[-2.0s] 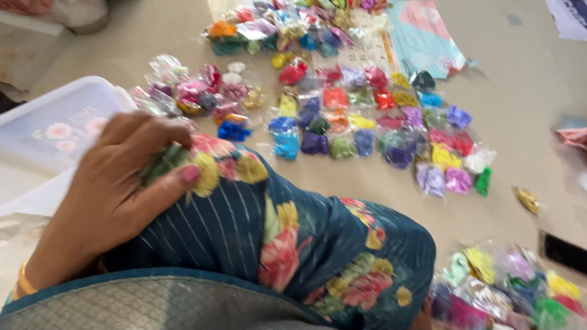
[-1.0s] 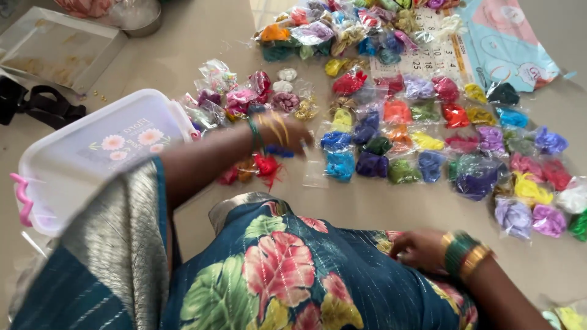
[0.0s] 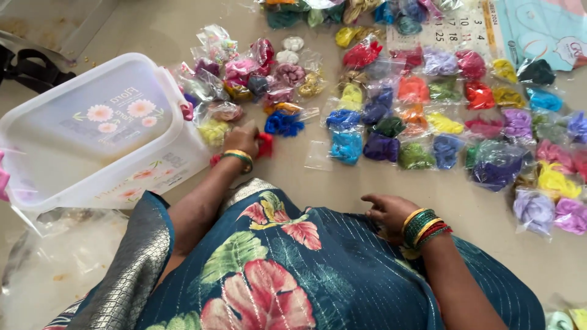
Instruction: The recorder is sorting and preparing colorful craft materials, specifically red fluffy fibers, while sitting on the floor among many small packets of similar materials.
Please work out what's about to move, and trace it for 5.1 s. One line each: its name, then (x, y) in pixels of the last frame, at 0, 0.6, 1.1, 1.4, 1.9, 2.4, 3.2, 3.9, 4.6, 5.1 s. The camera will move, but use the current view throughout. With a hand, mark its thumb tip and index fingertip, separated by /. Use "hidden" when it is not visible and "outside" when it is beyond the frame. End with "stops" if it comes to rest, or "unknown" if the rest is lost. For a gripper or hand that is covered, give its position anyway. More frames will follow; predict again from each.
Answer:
red fluffy fiber bundle: (263, 144) (473, 175) (407, 172) (432, 173) (394, 196) (394, 185) (386, 200) (381, 189) (382, 188) (387, 193)
left hand: (261, 140)/(258, 134) (348, 136)/(357, 127) (334, 142)/(349, 146) (327, 150)/(309, 134) (374, 208)/(377, 166) (346, 155)/(351, 160) (369, 215)/(368, 177) (363, 198)/(361, 185) (365, 187)/(357, 175) (360, 200)/(359, 187)
right hand: (369, 211)/(364, 196) (392, 210)/(377, 156) (379, 190)/(369, 183) (404, 176)/(395, 163) (376, 200)/(363, 187) (383, 213)/(373, 203) (393, 198)/(380, 202) (369, 194)/(366, 185) (371, 198)/(373, 184) (372, 202)/(376, 194)

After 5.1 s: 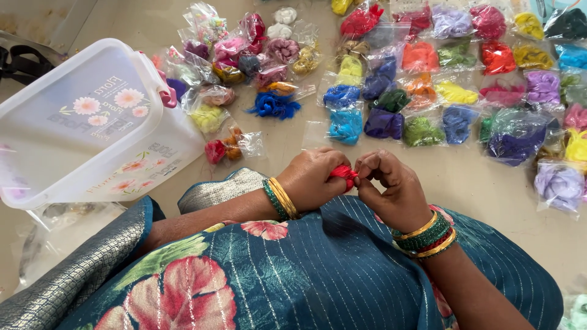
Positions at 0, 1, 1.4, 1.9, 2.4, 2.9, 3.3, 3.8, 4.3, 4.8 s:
red fluffy fiber bundle: (343, 174) (335, 164) (340, 166) (340, 168) (335, 173) (338, 172) (341, 166) (342, 170) (347, 160) (329, 167)
left hand: (347, 183)/(346, 169) (343, 172)/(335, 163) (336, 164)/(333, 161) (347, 166)/(345, 161) (345, 167)/(343, 165) (342, 164)/(340, 162) (337, 154)/(338, 156) (340, 158)/(340, 158) (328, 140)/(330, 140) (329, 141)/(318, 123)
right hand: (359, 184)/(362, 175) (350, 179)/(353, 166) (365, 170)/(363, 164) (368, 171)/(362, 161) (356, 175)/(358, 164) (371, 172)/(368, 157) (368, 167)/(367, 156) (368, 180)/(367, 162) (380, 162)/(380, 152) (389, 151)/(384, 149)

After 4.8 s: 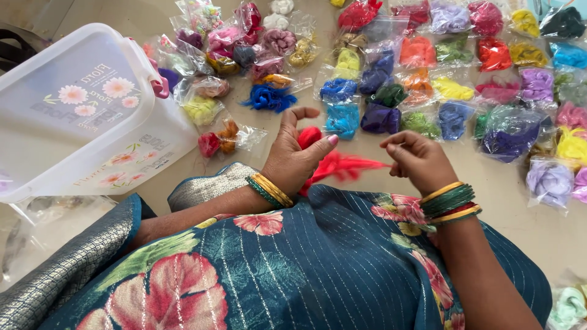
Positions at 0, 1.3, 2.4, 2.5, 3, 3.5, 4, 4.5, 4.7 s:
red fluffy fiber bundle: (330, 163) (322, 150) (347, 173) (348, 171) (350, 165) (352, 173) (348, 175) (352, 174) (347, 179)
left hand: (330, 137)/(319, 118) (327, 126)/(335, 122) (350, 183)/(351, 162) (352, 182)/(349, 160) (352, 167)/(341, 157) (350, 175)/(349, 159) (344, 164)/(340, 157) (355, 180)/(350, 148) (349, 181)/(346, 152)
right hand: (390, 147)/(386, 145) (353, 201)/(343, 149) (369, 180)/(368, 163) (372, 177)/(372, 160) (378, 173)/(376, 160) (367, 175)/(369, 159) (368, 172)/(362, 165) (370, 171)/(366, 160) (364, 176)/(359, 166)

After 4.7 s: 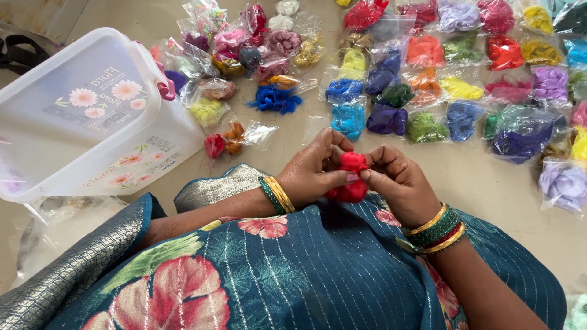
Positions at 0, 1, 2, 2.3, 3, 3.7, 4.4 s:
left hand: (353, 178)/(349, 149) (356, 182)/(344, 158) (346, 183)/(349, 181) (344, 175)/(347, 176) (341, 165)/(346, 168) (358, 177)/(353, 162) (345, 160)/(342, 158)

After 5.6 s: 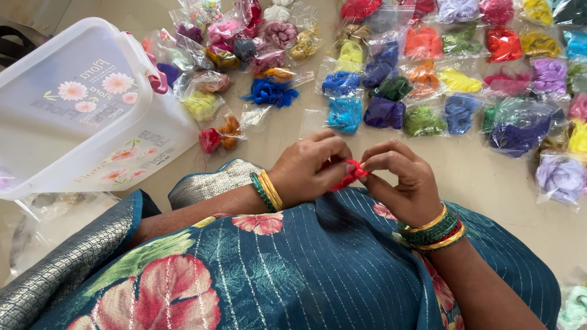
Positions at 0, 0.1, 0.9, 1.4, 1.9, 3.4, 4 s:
red fluffy fiber bundle: (347, 173) (345, 172) (350, 166) (343, 172) (342, 168) (350, 157) (353, 162)
left hand: (349, 169)/(345, 160) (348, 161)/(344, 154) (348, 169)/(351, 157) (342, 179)/(353, 166) (343, 172)/(337, 160) (340, 154)/(340, 140) (346, 169)/(347, 154)
right hand: (363, 179)/(364, 170) (366, 177)/(367, 169) (369, 164)/(360, 158) (366, 173)/(364, 158) (361, 171)/(351, 162) (356, 175)/(360, 141) (368, 170)/(360, 149)

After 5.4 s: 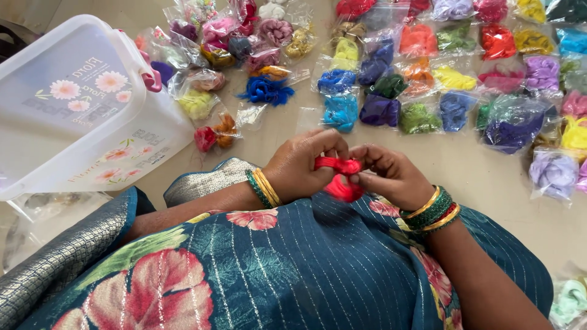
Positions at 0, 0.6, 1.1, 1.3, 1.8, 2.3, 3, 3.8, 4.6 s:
left hand: (333, 169)/(342, 153) (344, 173)/(342, 162) (345, 165)/(340, 166) (346, 165)/(339, 167) (341, 169)/(346, 169) (341, 174)/(346, 169) (344, 169)/(340, 161) (341, 170)/(339, 162) (336, 163)/(340, 161)
right hand: (358, 178)/(348, 157) (371, 153)/(379, 136) (364, 165)/(359, 153) (360, 166)/(357, 150) (353, 174)/(348, 156) (369, 168)/(361, 159) (357, 174)/(354, 153) (361, 172)/(352, 147) (352, 176)/(351, 156)

